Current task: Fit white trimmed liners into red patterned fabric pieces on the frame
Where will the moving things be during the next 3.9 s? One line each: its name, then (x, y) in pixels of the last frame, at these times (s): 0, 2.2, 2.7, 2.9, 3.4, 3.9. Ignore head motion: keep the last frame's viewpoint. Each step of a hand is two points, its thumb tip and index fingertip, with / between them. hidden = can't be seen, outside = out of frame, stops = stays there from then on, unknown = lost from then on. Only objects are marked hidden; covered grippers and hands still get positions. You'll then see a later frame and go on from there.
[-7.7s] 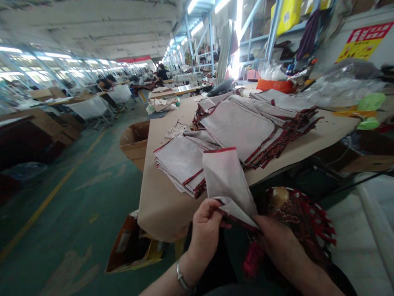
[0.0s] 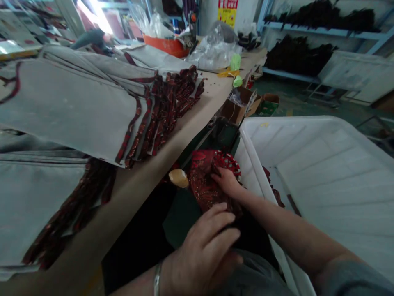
white-lined red patterned fabric piece: (208, 177) (314, 274) hidden hidden hidden hidden
pile of red patterned fabric pieces: (211, 189) (305, 272) hidden hidden hidden hidden
right hand: (213, 174)/(210, 171) (329, 282)/(326, 284) unknown

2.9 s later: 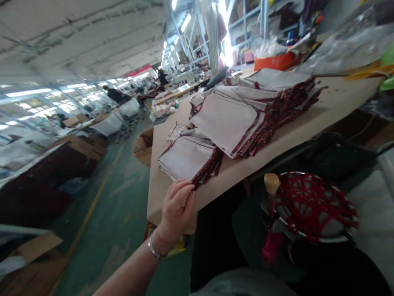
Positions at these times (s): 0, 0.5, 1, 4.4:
white-lined red patterned fabric piece: (187, 158) (188, 156) (187, 156) (269, 182)
left hand: (194, 194)/(198, 188) (192, 179)/(196, 180) (190, 178)/(195, 181) (264, 191)/(262, 172)

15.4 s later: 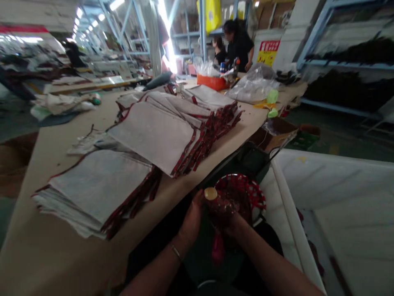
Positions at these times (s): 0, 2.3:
white-lined red patterned fabric piece: (220, 210) (235, 222)
right hand: (218, 201)/(211, 204) (241, 214)/(243, 208)

